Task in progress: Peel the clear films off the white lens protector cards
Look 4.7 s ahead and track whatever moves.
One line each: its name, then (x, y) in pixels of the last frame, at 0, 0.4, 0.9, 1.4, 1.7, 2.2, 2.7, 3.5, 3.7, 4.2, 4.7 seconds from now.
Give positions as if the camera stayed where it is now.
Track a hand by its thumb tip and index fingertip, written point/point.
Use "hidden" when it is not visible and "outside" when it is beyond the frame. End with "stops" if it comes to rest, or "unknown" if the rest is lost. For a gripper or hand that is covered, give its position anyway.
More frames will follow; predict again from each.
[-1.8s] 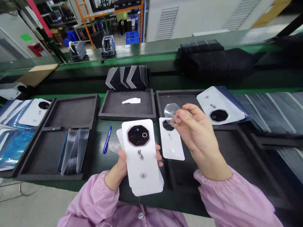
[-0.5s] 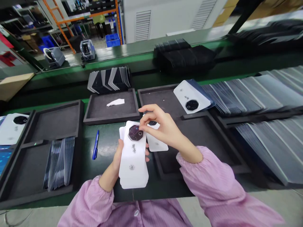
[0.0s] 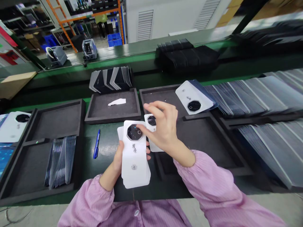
stack of white phone-back cards: (134, 157) (129, 150) (127, 151) (131, 154) (134, 156) (135, 155) (131, 155) (129, 158) stops
single white phone-back card: (134, 154) (140, 146) (160, 131) (155, 134) stops
clear octagonal film: hidden hidden hidden hidden hidden (139, 142) (131, 137) (154, 105) (154, 105) (153, 106) (157, 103)
left hand: (121, 140)/(146, 144) (134, 145)/(135, 137) (113, 135)/(132, 129) (124, 142)/(139, 133) (126, 144)/(143, 147) (132, 149)/(145, 146) (117, 143)/(142, 146) (107, 146)/(138, 137) (107, 146)/(136, 133) (108, 149)/(140, 138) (107, 148)/(137, 135)
right hand: (138, 124)/(143, 106) (139, 128)/(145, 117) (156, 123)/(158, 112) (150, 120)/(150, 108) (133, 134)/(130, 133) (139, 136)/(141, 137) (139, 136)/(140, 144) (155, 105)/(159, 106) (154, 107)/(158, 107) (154, 106)/(158, 107) (157, 103)/(161, 106)

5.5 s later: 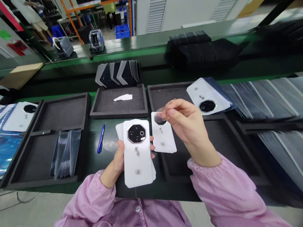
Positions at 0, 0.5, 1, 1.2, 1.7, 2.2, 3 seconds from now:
clear octagonal film: (161, 116) (144, 132) (144, 134) (143, 134) (143, 134) (140, 131) (143, 134)
left hand: (118, 139)/(150, 139) (128, 134)/(154, 141) (128, 135)/(153, 140) (131, 138)/(153, 140) (134, 140)/(150, 140) (131, 135)/(147, 135) (131, 137)/(150, 140)
right hand: (165, 110)/(167, 109) (149, 127)/(146, 111) (146, 131)/(141, 113) (150, 118)/(156, 100) (143, 126)/(140, 122) (148, 126)/(149, 132) (144, 128)/(144, 132)

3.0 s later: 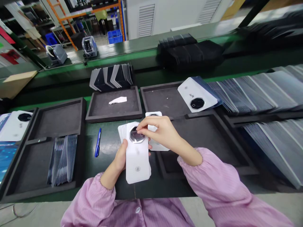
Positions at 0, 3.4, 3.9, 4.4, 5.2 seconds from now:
stack of white phone-back cards: (136, 153) (146, 144) (145, 144) (142, 148) (133, 160)
clear octagonal film: (137, 134) hidden hidden hidden (150, 119)
left hand: (125, 138)/(145, 140) (142, 140)/(155, 143) (142, 144)/(155, 144) unknown

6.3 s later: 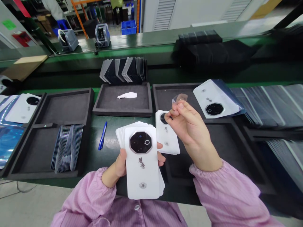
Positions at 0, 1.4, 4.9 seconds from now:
stack of white phone-back cards: (142, 161) (197, 186) (188, 181)
left hand: (121, 148)/(159, 147) (162, 150)/(212, 143) (166, 156)/(195, 132)

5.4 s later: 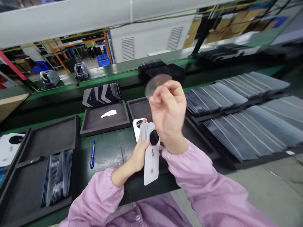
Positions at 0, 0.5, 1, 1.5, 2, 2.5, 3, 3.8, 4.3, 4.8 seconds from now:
stack of white phone-back cards: (151, 153) (133, 151) (120, 150) (120, 155) (111, 153) (112, 155) (112, 154) (110, 154) (111, 154) (111, 157)
clear octagonal film: (158, 86) (124, 89) (123, 128) (125, 141) (130, 165) (122, 125) (121, 131) hidden hidden (117, 131)
white wiping cloth: (109, 113) (109, 113) (109, 113) (109, 113) (109, 113) (109, 113) (109, 113) (108, 110) (121, 112) (109, 144)
right hand: (165, 87)/(163, 90) (140, 89)/(133, 90) (125, 129)/(127, 126) (115, 142)/(118, 149) (131, 163)/(143, 160) (123, 123)/(129, 123) (121, 131)/(123, 128) (110, 107)/(111, 108) (122, 102)/(128, 109) (111, 146)/(106, 146)

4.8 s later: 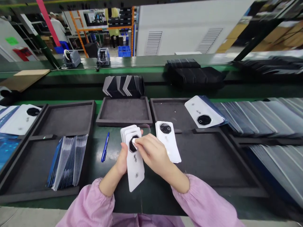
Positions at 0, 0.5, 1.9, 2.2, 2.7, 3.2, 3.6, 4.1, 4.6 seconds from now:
stack of white phone-back cards: (134, 158) (148, 162) (151, 161) (148, 160) (147, 162) (149, 162) (152, 162) (150, 164) (150, 164)
clear octagonal film: (144, 129) (178, 114) (179, 113) (178, 112) (182, 117) (183, 117) (183, 118) (186, 121) (185, 121)
white wiping cloth: (135, 143) (146, 163) (176, 143) (157, 188) (162, 191) (163, 188) (155, 179) (160, 188) (159, 186)
left hand: (123, 140)/(142, 134) (121, 136)/(164, 121) (120, 130)/(167, 121) (118, 127)/(163, 119) (118, 125)/(165, 121) (119, 124)/(168, 123) (123, 130)/(169, 124) (119, 125)/(172, 126) (118, 124)/(172, 125)
right hand: (136, 146)/(129, 144) (147, 168)/(145, 157) (182, 149)/(170, 146) (171, 187)/(153, 188) (174, 190)/(157, 193) (172, 177)/(160, 182) (171, 181)/(151, 178) (173, 187)/(152, 189) (174, 188)/(151, 187)

